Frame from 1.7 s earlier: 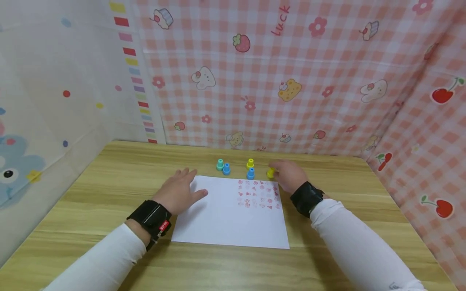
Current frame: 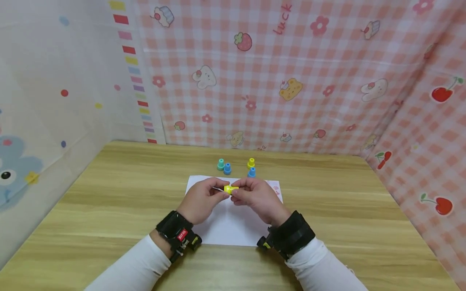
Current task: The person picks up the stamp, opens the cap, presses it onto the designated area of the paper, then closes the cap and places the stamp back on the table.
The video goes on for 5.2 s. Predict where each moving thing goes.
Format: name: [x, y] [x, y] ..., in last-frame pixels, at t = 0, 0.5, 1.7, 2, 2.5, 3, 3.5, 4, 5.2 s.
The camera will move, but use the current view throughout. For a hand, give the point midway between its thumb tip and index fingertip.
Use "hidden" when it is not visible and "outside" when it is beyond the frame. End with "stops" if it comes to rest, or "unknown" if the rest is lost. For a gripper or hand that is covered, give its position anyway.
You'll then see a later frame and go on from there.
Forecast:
yellow stamp: [231, 189] [234, 187] [234, 175] [233, 176] [235, 177] [234, 178] [234, 179] [233, 177] [229, 185]
yellow stamp cap: hidden [220, 184] [210, 176] [210, 176] [209, 176] [210, 176] [209, 176] [211, 178] [220, 184]
left hand: [229, 188] [223, 183] [213, 176] [213, 176] [212, 176] [212, 176] [212, 176] [214, 178] [223, 183]
right hand: [231, 188] [233, 184] [232, 172] [231, 173] [232, 174] [231, 175] [231, 176] [231, 176] [228, 185]

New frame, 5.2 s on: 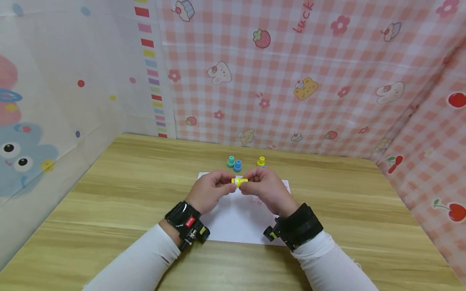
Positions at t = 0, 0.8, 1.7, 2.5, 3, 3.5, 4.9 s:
yellow stamp: [242, 182] [256, 173] [311, 177] [301, 177] [296, 178] hidden [298, 177]
blue stamp: hidden hidden [261, 172] [261, 172] [261, 172] [261, 172] [249, 169]
left hand: [235, 180] [237, 176] [214, 176] [213, 176] unknown
right hand: [240, 182] [256, 173] [306, 173] [298, 174] [292, 174] [265, 166] [250, 167]

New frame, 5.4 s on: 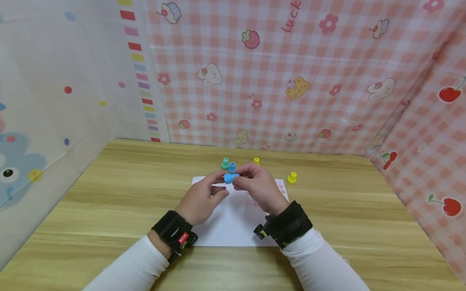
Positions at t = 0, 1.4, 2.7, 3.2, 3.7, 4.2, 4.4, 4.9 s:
blue stamp: [231, 178] [227, 183] [224, 184] [224, 184] [224, 185] [225, 184] [235, 176] [241, 177]
blue stamp cap: hidden hidden hidden hidden hidden [218, 183] [214, 179] [211, 177]
left hand: [228, 180] [224, 182] [222, 183] [221, 184] [221, 184] [221, 183] [218, 180] [215, 178]
right hand: [232, 175] [225, 181] [224, 183] [223, 183] [222, 183] [224, 180] [233, 173] [238, 175]

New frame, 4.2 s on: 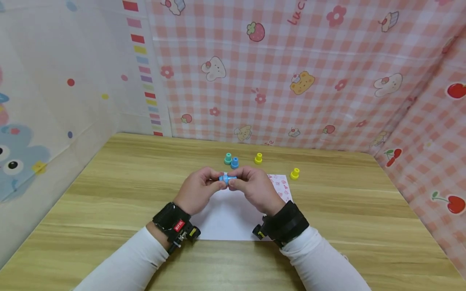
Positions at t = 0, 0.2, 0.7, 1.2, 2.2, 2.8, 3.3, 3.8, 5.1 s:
blue stamp: [229, 179] [238, 171] [244, 173] [242, 178] [243, 180] [242, 179] [245, 172] [236, 180] [234, 186]
blue stamp cap: [221, 179] [217, 174] [214, 172] [215, 173] [216, 174] [216, 174] [216, 176] [224, 179] [228, 185]
left hand: [224, 178] [221, 176] [218, 173] [218, 173] [219, 174] [220, 175] [220, 175] [227, 178] [233, 184]
right hand: [227, 176] [236, 168] [241, 170] [238, 174] [238, 176] [238, 177] [243, 169] [237, 178] [236, 183]

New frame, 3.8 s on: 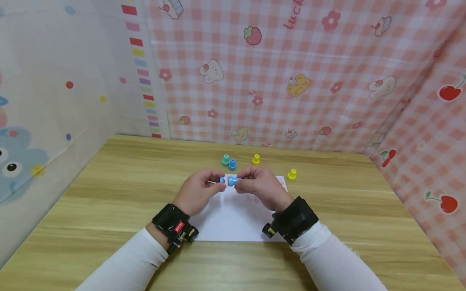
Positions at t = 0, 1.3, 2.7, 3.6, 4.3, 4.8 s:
blue stamp: [234, 181] [233, 187] [293, 185] hidden hidden hidden
left hand: [225, 179] [231, 185] [212, 176] stops
right hand: [235, 179] [233, 184] [289, 179] [237, 159] [229, 162] [229, 161]

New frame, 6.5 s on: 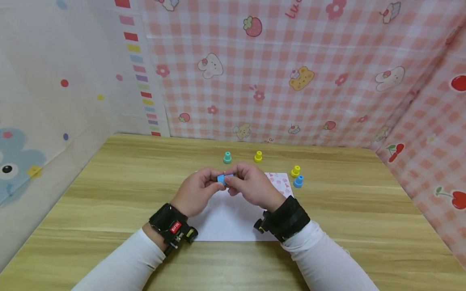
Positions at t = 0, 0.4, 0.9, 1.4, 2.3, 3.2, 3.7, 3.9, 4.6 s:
blue stamp: [224, 179] [223, 180] [223, 179] [222, 179] [229, 175] [232, 174] [236, 172] [236, 171] [240, 175]
right hand: [224, 177] [224, 177] [224, 177] [224, 178] [228, 173] [231, 171] [234, 168] [235, 167] [238, 172]

